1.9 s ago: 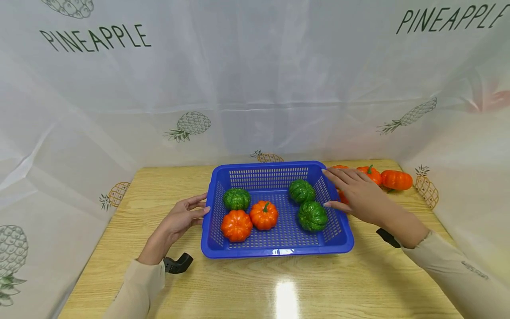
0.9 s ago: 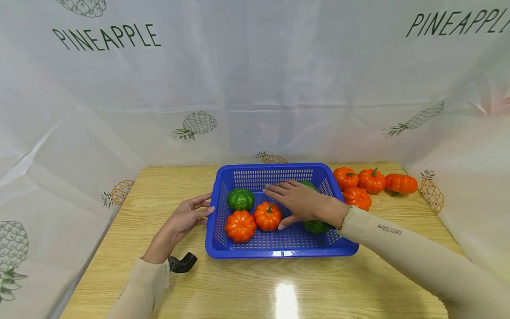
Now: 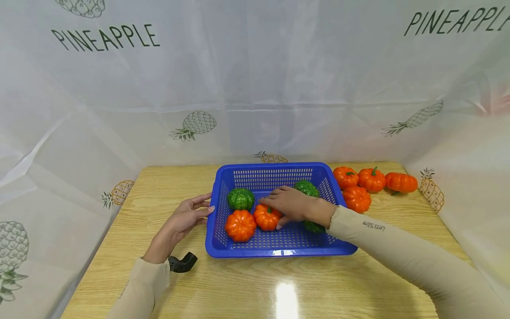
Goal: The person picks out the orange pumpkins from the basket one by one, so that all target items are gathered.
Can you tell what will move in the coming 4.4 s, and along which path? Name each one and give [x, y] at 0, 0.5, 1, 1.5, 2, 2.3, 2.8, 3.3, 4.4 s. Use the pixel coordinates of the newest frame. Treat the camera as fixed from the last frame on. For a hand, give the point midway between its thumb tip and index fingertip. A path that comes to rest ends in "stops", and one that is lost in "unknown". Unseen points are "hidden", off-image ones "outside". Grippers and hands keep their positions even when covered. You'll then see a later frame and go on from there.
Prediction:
orange toy pumpkin: [267, 217] [270, 209] [291, 204] [318, 201] [350, 197] [364, 198] [384, 199] [391, 202] [385, 205]
right hand: [269, 218] [273, 210] [296, 204] [325, 202] [357, 199] [375, 199] [395, 202] [402, 206] [394, 208]

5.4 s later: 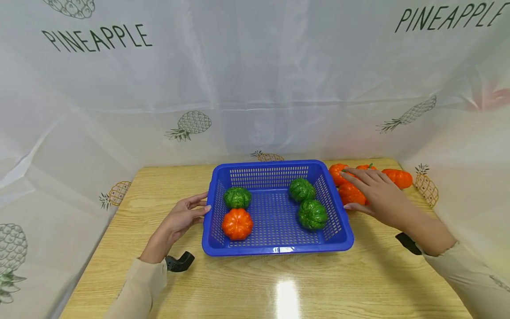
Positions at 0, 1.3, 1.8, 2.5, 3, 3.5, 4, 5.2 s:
orange toy pumpkin: [237, 224] [237, 224] [237, 224] [238, 225] [247, 215] [290, 193] [330, 192] [413, 189]
right hand: [346, 192] [249, 221] [240, 227] [238, 228] [251, 215] [295, 195] [340, 193] [429, 193]

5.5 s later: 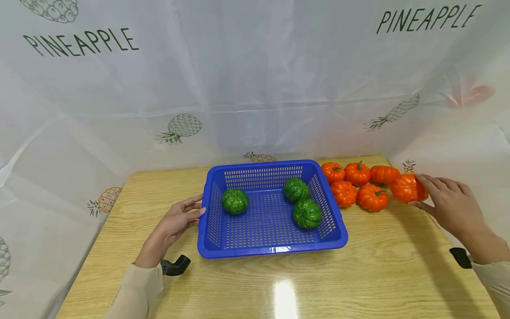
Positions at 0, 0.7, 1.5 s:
orange toy pumpkin: [409, 188] [404, 197] [401, 196]
right hand: [424, 192] [413, 199] [411, 197]

